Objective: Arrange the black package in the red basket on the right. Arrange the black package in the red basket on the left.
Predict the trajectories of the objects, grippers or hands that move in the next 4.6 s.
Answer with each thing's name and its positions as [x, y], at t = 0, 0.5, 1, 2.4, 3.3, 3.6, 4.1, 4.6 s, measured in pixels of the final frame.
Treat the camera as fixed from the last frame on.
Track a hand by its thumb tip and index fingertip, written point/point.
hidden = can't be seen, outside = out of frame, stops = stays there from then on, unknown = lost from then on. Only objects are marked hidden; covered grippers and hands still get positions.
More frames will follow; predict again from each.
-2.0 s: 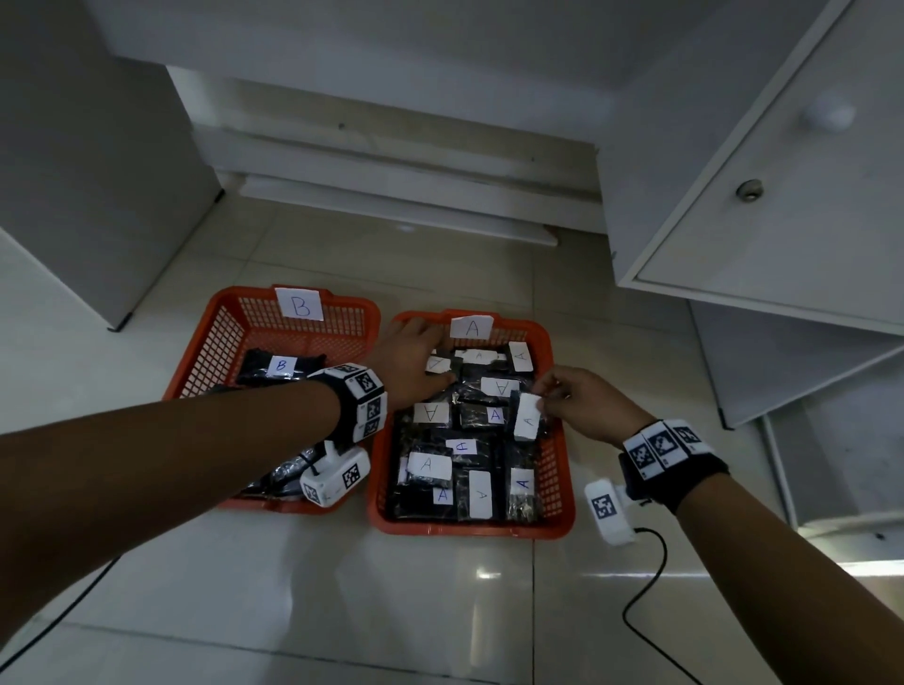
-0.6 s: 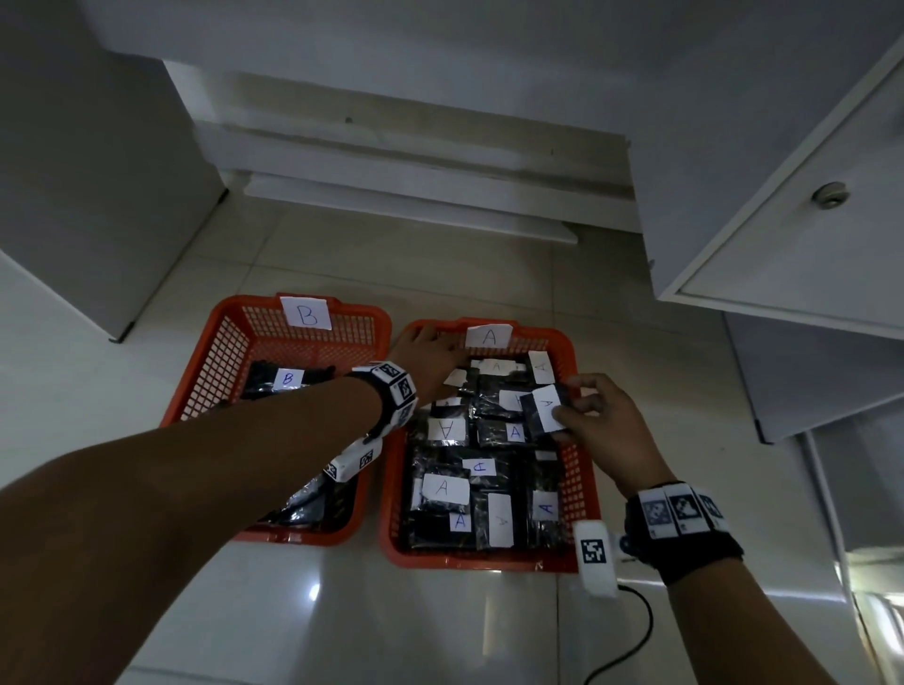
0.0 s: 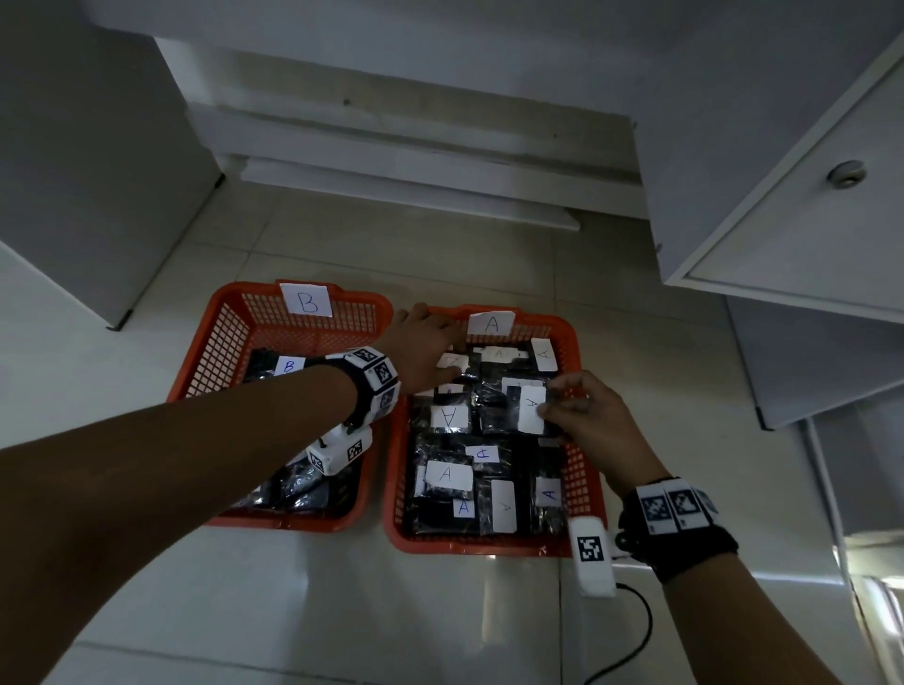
black package labelled A: [528, 410] [518, 443] [525, 455] [518, 459] stops
small package with cream label: hidden hidden hidden hidden hidden [274, 441] [274, 441] [266, 424]
left hand: [458, 370]/[458, 339] [436, 373]/[431, 354] [452, 379]/[448, 361] [425, 359]/[422, 343] [349, 329]/[339, 321] [268, 339]/[274, 322] [207, 393]/[218, 387] [209, 409]/[227, 391]
right hand: [539, 409]/[548, 391] [536, 437]/[531, 424] [542, 448]/[537, 433] [486, 419]/[489, 405] [424, 306]/[423, 297] [359, 333]/[362, 327] [218, 402]/[261, 399] [242, 401]/[273, 392]

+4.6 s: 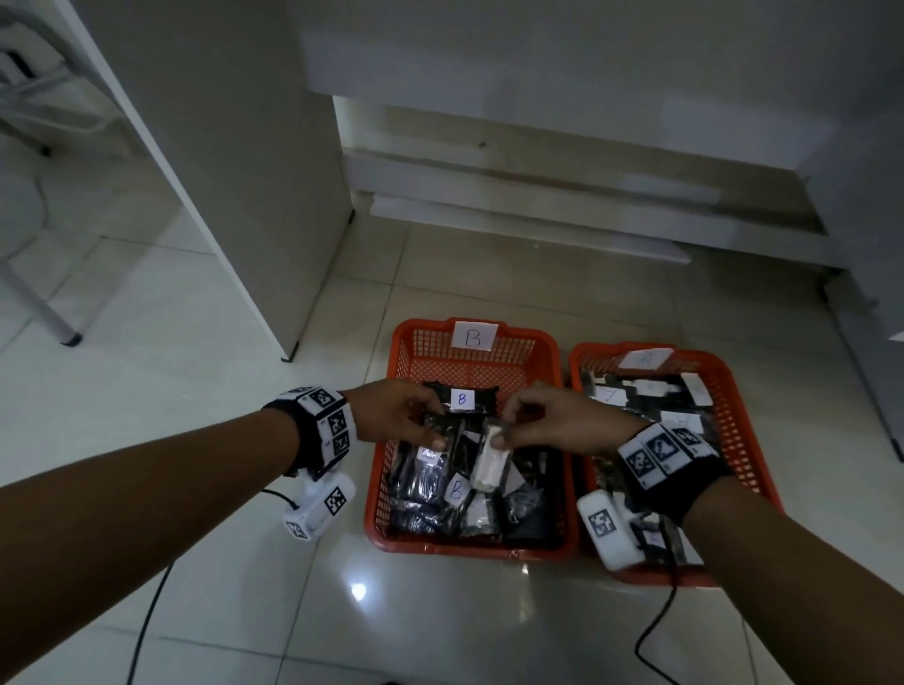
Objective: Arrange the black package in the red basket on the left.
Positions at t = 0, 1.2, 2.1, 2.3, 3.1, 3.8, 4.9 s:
small package with cream label: [490, 459] [448, 397] [454, 453] [448, 460] [429, 436] [425, 442] [425, 444]
long black package with long B label: hidden hidden [544, 408] [539, 393] [508, 484] stops
small shiny black package labelled B: hidden [538, 466] [538, 466] [538, 466] [515, 409] [499, 371] hidden
left hand: [444, 445]/[445, 427] [458, 417]/[451, 391] [463, 444]/[471, 427] [459, 455]/[470, 423] [436, 426]/[431, 394] [433, 430]/[426, 415] [430, 428]/[425, 417]
right hand: [495, 442]/[507, 431] [535, 460]/[542, 452] [560, 373]/[566, 383] [559, 361]/[568, 364] [516, 421]/[515, 431] [526, 361]/[527, 372] [465, 404]/[470, 382]

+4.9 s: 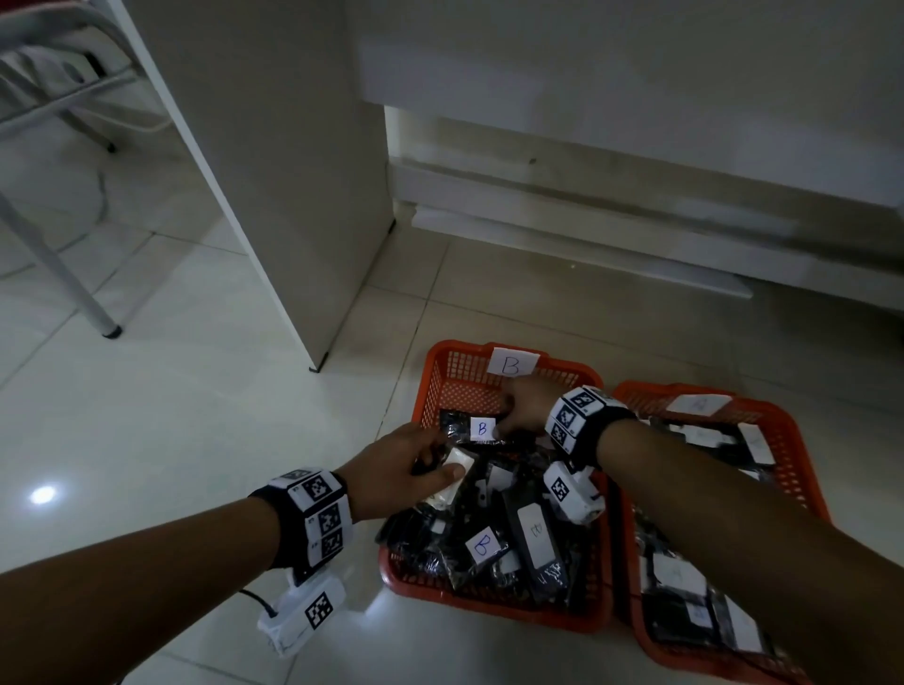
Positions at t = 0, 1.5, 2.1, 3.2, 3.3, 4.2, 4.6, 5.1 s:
black package with square B label: [480, 428] [477, 398] stops
small package with cream label: [451, 477] [446, 477] [446, 478] [445, 478] [446, 480] [467, 502] [467, 502] [515, 431]
shiny black package with wide B label: hidden [501, 477] [501, 477] [506, 458] [509, 440] [473, 397] [426, 360] [433, 353]
left hand: [458, 465]/[453, 450] [459, 462]/[442, 462] [460, 462]/[445, 459] [459, 462]/[442, 462] [460, 465]/[443, 463] [455, 380]/[435, 367] [407, 346]/[387, 337] [414, 338]/[393, 323]
right hand: [496, 436]/[503, 412] [541, 449]/[520, 395] [539, 442]/[512, 402] [505, 443]/[498, 430] [507, 421]/[503, 408] [496, 391]/[497, 386] [462, 429]/[468, 410] [523, 424]/[522, 413]

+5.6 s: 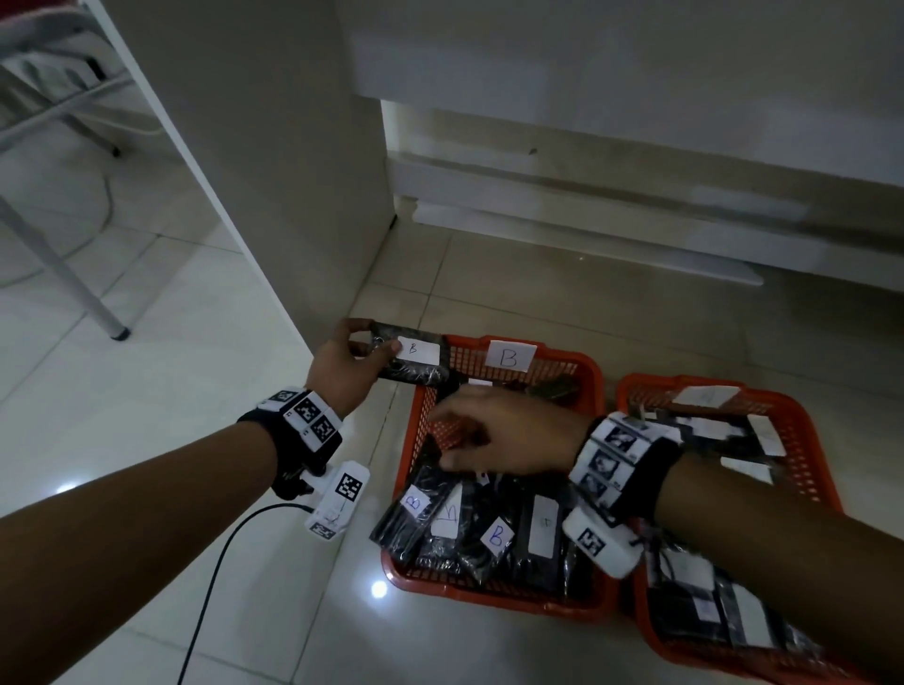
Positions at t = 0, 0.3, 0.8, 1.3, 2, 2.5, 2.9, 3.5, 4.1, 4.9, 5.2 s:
shiny black package with wide B label: [412, 354] [417, 359] [422, 356] [422, 363] [436, 348] [436, 363] [472, 393] [470, 412] [466, 398] [471, 435] [471, 435]
narrow black package labelled B: [411, 504] [413, 518] [560, 444] [554, 452] [548, 461] stops
wide shiny black package labelled B: hidden hidden hidden hidden hidden hidden hidden hidden hidden [523, 428] [527, 405]
left hand: [397, 340]/[374, 326] [400, 345]/[378, 329] [404, 341]/[383, 326] [403, 346]/[386, 328] [418, 334]/[398, 316] [418, 346]/[401, 327] [451, 382]/[439, 367] [460, 446]/[463, 388] [457, 429]/[466, 365] [457, 448]/[467, 394] [458, 444]/[447, 429]
right hand: [444, 462]/[431, 417] [426, 506]/[412, 473] [569, 423]/[575, 427] [474, 436]/[472, 431] [523, 421]/[515, 411] [494, 397]/[484, 384] [496, 378]/[495, 374] [497, 398]/[505, 394] [510, 470]/[511, 457] [545, 399]/[540, 398] [556, 383]/[554, 383]

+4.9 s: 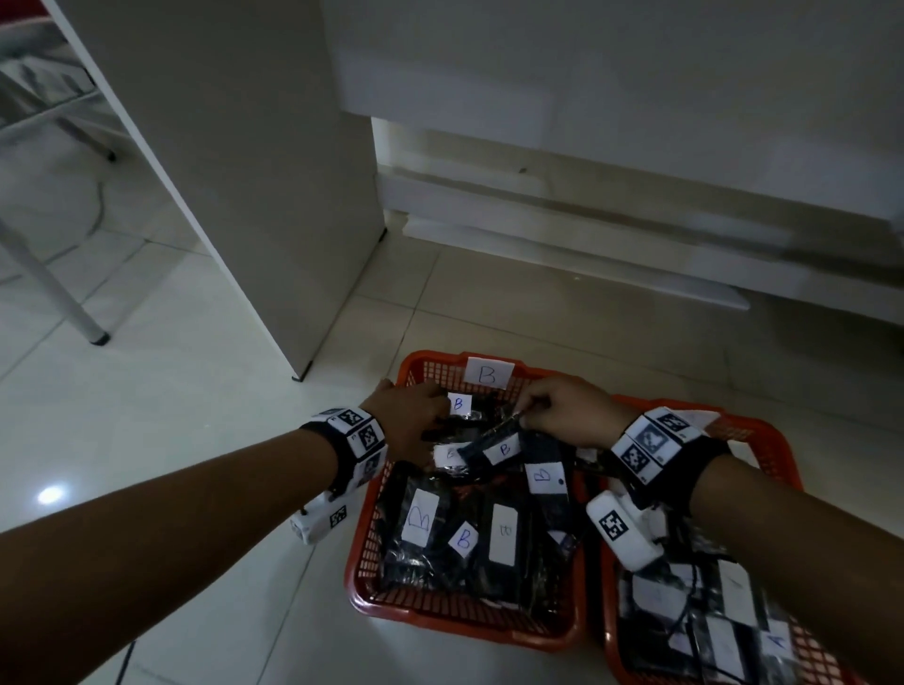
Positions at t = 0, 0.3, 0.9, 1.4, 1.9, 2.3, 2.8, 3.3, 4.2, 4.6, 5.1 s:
narrow black package labelled B: [518, 485] [518, 485] [518, 485] [547, 472] [487, 492] stops
wide shiny black package labelled B: [499, 448] [503, 425] [458, 360] [449, 361] [439, 389] [418, 373] [410, 353] [426, 356] [408, 350] [431, 365] [425, 368]
left hand: [431, 467]/[445, 411] [433, 463]/[424, 446] [432, 361]/[425, 367] [425, 363]/[411, 374] [416, 389]/[404, 403] [394, 377]/[390, 386] [386, 359]/[378, 369] [403, 361]/[397, 374] [386, 353]/[382, 365] [409, 366]/[399, 378] [404, 369]/[398, 381]
right hand: [522, 419]/[517, 418] [534, 403]/[532, 404] [567, 392]/[570, 377] [536, 453]/[546, 446] [545, 424]/[513, 384] [525, 449]/[547, 430] [456, 467]/[456, 431] [446, 456]/[436, 408] [441, 436]/[435, 422] [498, 440]/[498, 436] [510, 443]/[513, 416]

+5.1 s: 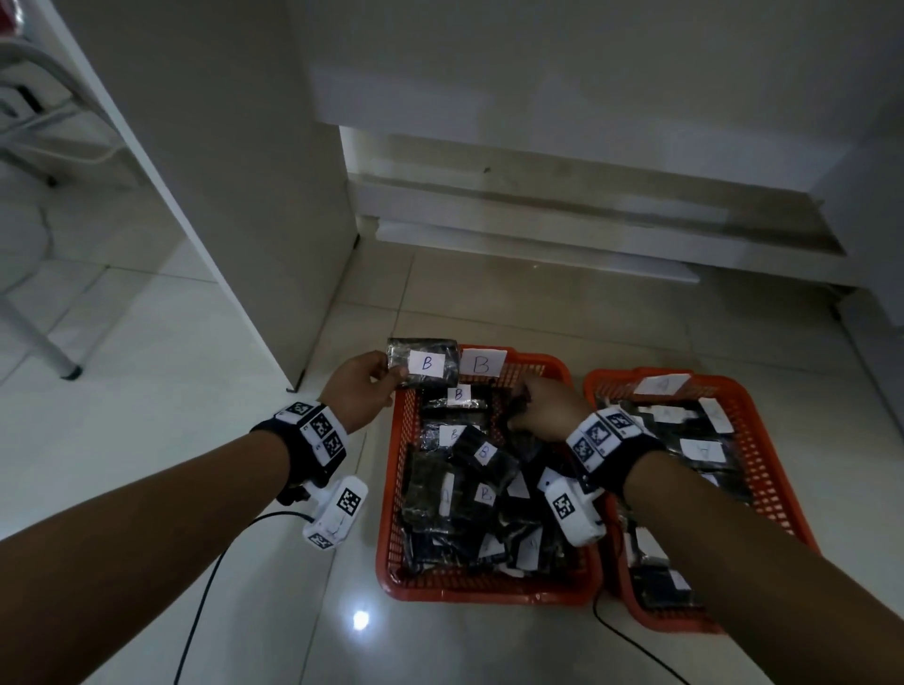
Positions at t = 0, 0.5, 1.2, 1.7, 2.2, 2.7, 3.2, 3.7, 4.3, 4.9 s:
narrow black package labelled B: [484, 453] [490, 448] [497, 442] [485, 429] [471, 415] [457, 422] [457, 422] [457, 422] hidden hidden
wide shiny black package labelled B: [424, 363] [431, 358] [451, 370] [475, 377] [439, 338] [428, 341] [395, 344] [424, 353] [403, 353] [412, 350]
black package with dotted B label: [558, 487] [558, 487] [558, 487] hidden hidden hidden hidden [556, 492] [477, 412] [439, 413]
glossy plastic-wrapped black package: hidden [508, 471] [512, 506] [518, 504] [513, 494] [509, 484] [438, 412] [431, 422] [431, 422] hidden
left hand: [404, 366]/[399, 378] [408, 358]/[396, 376] [428, 369]/[427, 374] [460, 356]/[457, 372] [417, 321]/[419, 331] [404, 324]/[409, 335] [368, 327]/[373, 339] [399, 337]/[403, 347] [378, 339]/[385, 346] [385, 335]/[390, 343]
right hand: [512, 424]/[511, 399] [510, 459]/[507, 441] [508, 467]/[514, 444] [543, 498]/[538, 497] [484, 416]/[491, 430] [500, 488]/[522, 479] [472, 384]/[469, 396] [554, 490]/[570, 476] [486, 375]/[488, 395] [460, 448]/[483, 452]

